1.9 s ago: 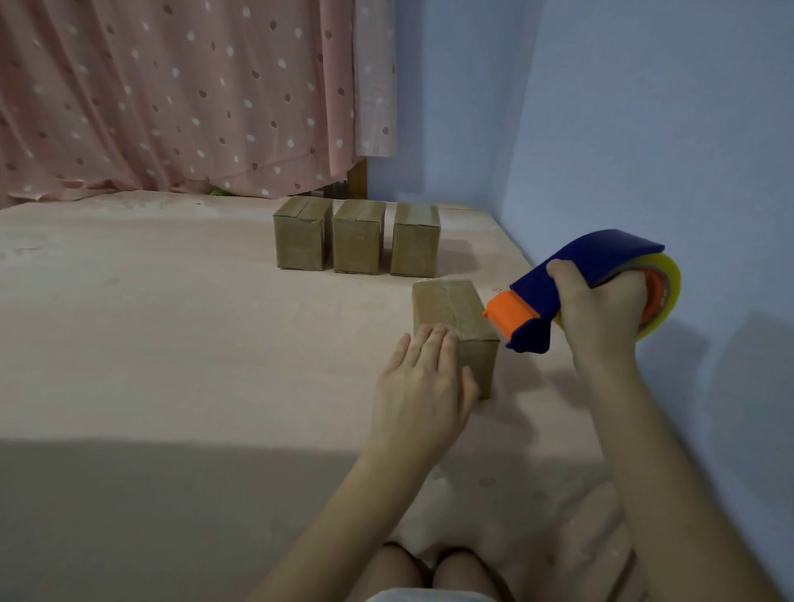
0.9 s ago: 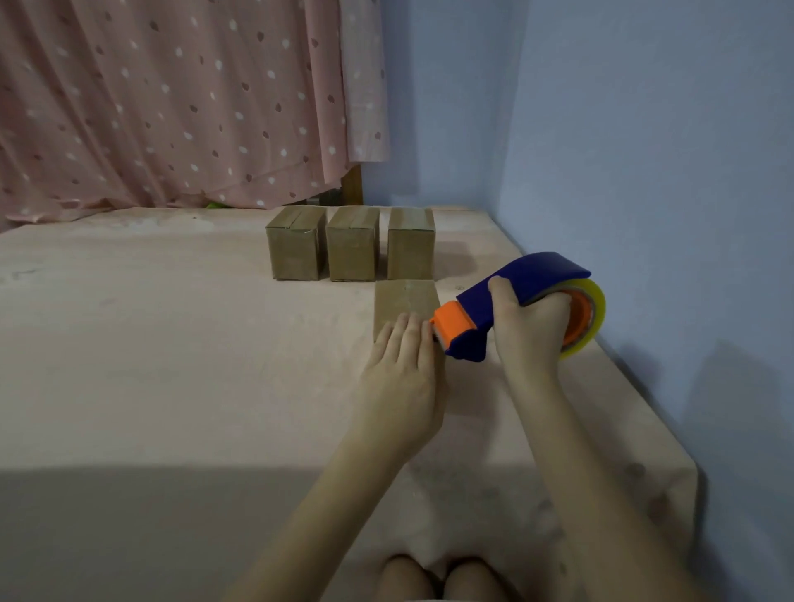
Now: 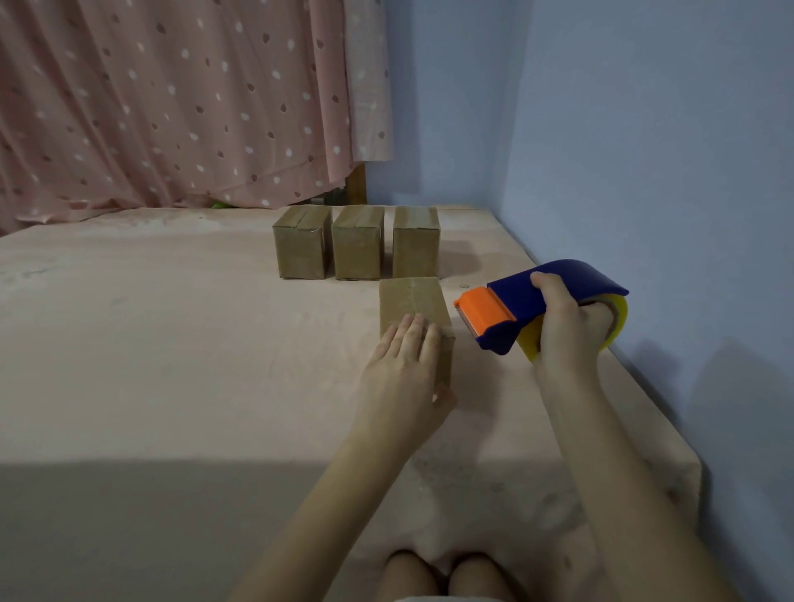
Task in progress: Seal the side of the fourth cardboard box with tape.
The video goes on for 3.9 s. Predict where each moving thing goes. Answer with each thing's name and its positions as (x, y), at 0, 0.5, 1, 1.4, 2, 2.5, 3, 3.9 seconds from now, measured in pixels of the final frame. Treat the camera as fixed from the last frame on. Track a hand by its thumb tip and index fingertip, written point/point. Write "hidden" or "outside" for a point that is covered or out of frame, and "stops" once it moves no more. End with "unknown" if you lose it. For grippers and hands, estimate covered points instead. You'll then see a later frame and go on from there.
blue and orange tape dispenser with yellow roll: (548, 305) (592, 301) (554, 327) (546, 313) (538, 297) (555, 303) (551, 295) (574, 303)
left hand: (450, 384)/(437, 319) (451, 396)/(425, 337) (461, 394)/(435, 337) (457, 400)/(435, 338) (448, 406)/(431, 337) (446, 403)/(432, 339) (445, 405)/(438, 343) (464, 374)/(433, 339)
right hand: (532, 272)/(562, 272) (550, 278)/(582, 265) (504, 308)/(550, 293) (489, 294)/(532, 283) (471, 291)/(503, 281) (491, 298)/(524, 288) (493, 286)/(527, 275) (535, 291)/(562, 278)

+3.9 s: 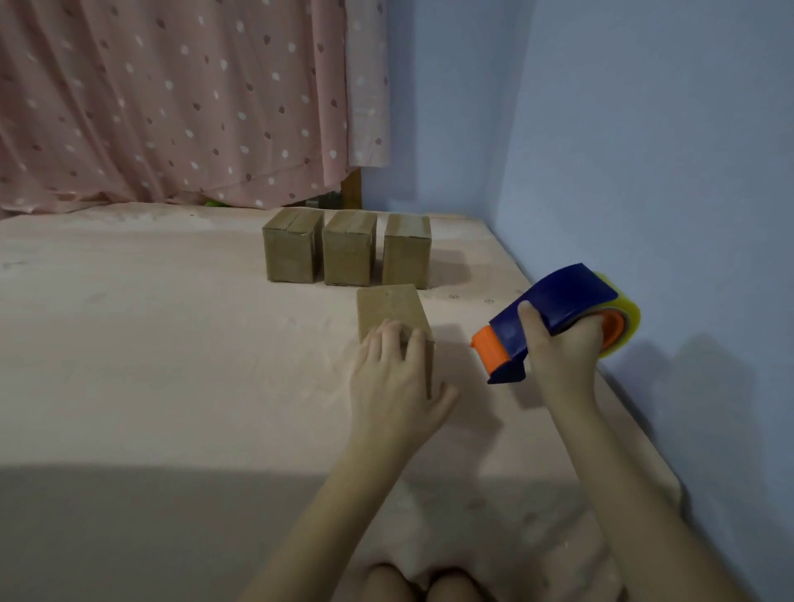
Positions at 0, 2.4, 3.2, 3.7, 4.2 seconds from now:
blue and orange tape dispenser with yellow roll: (561, 319) (533, 374) stops
left hand: (447, 388)/(417, 351) (449, 383)/(459, 378) (361, 324)/(382, 320) (369, 321)/(376, 325) (345, 328)/(351, 300)
right hand: (521, 305)/(549, 294) (469, 331)/(457, 303) (439, 343)/(442, 345) (429, 354)/(424, 348) (430, 363)/(423, 357)

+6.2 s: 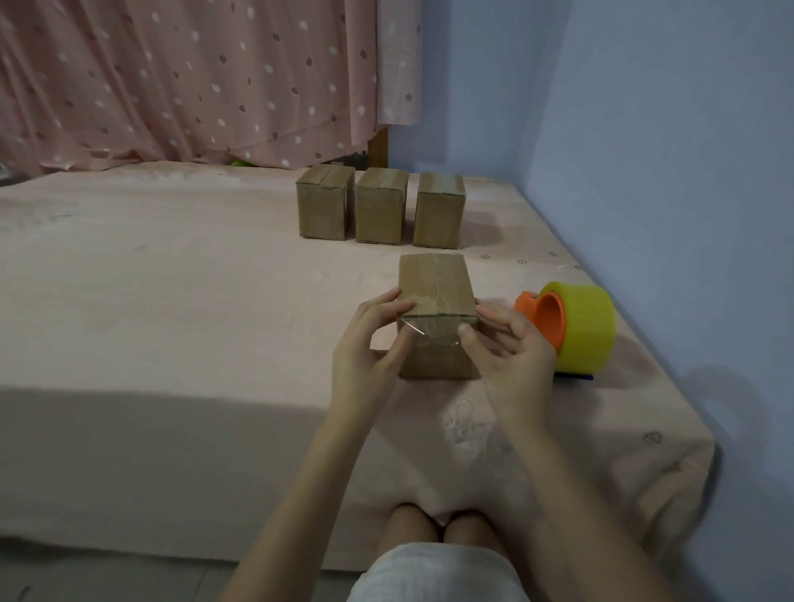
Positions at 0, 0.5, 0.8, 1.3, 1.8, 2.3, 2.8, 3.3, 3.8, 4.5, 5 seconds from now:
small brown cardboard box: (438, 317) (438, 317) (442, 316) (443, 317) (442, 318) (441, 317) (439, 317) (441, 317) (447, 301) (505, 236) (498, 239)
left hand: (411, 323)/(413, 300) (408, 336)/(411, 297) (415, 326)/(421, 298) (425, 323)/(421, 302) (437, 331)/(417, 310) (426, 326)/(418, 313) (431, 345)/(417, 313) (410, 324)/(416, 308) (435, 328)/(415, 285) (512, 247)/(488, 227) (501, 246)/(484, 226)
right hand: (461, 327)/(479, 303) (462, 342)/(479, 300) (481, 330)/(480, 303) (448, 325)/(447, 300) (457, 332)/(454, 300) (472, 316)/(452, 297) (441, 341)/(449, 303) (462, 331)/(453, 299) (441, 339)/(466, 280) (509, 252)/(530, 227) (510, 247)/(522, 224)

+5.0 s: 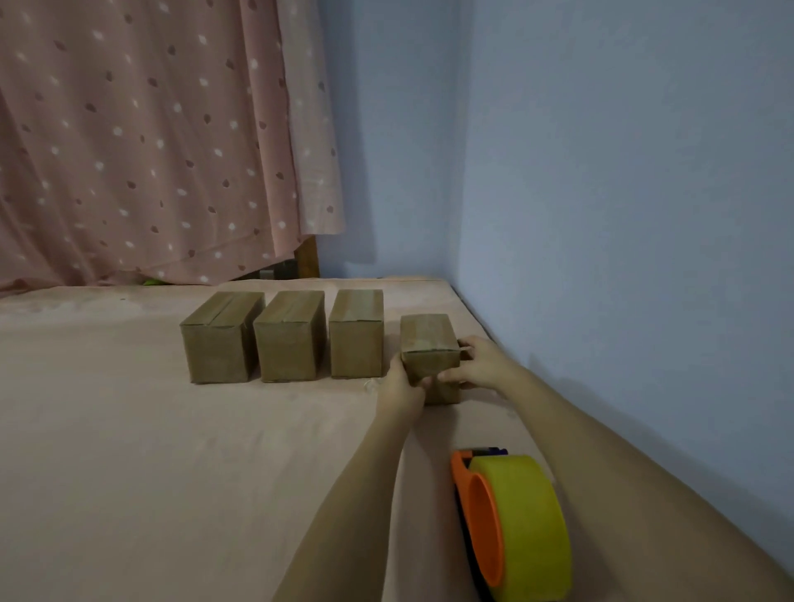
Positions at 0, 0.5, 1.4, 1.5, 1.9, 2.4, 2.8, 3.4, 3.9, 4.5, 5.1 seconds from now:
small brown cardboard box: (431, 355) (426, 337) stops
blue and orange tape dispenser with yellow roll: (511, 525) (511, 525) (511, 525) (511, 525) (511, 525) (508, 517) (500, 504) (351, 486) (156, 514) (68, 410) (136, 362)
left hand: (428, 377)/(408, 352) (419, 357)/(401, 337) unknown
right hand: (438, 378)/(449, 346) (431, 352)/(443, 333) (486, 328)/(481, 327) (495, 328)/(485, 326) (517, 424)/(524, 441) (523, 534)/(530, 548) (507, 506)/(521, 535) (342, 433)/(357, 455) (155, 454)/(144, 491) (73, 388)/(66, 401) (109, 337)/(151, 346)

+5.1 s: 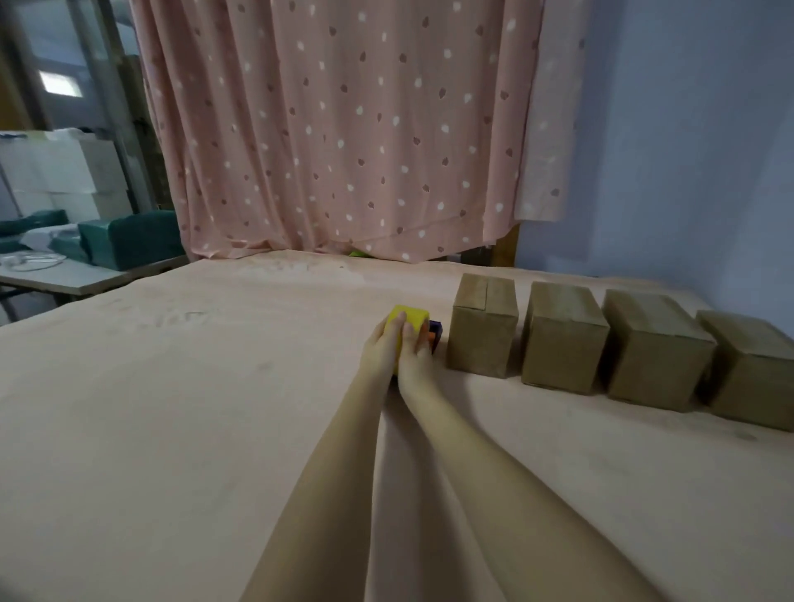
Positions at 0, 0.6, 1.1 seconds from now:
blue and orange tape dispenser with yellow roll: (411, 338) (424, 316) (422, 313)
left hand: (403, 315)/(404, 320) (411, 289)/(414, 300) (394, 277)/(395, 298)
right hand: (403, 310)/(412, 321) (423, 300)/(427, 319) (415, 296)/(423, 316)

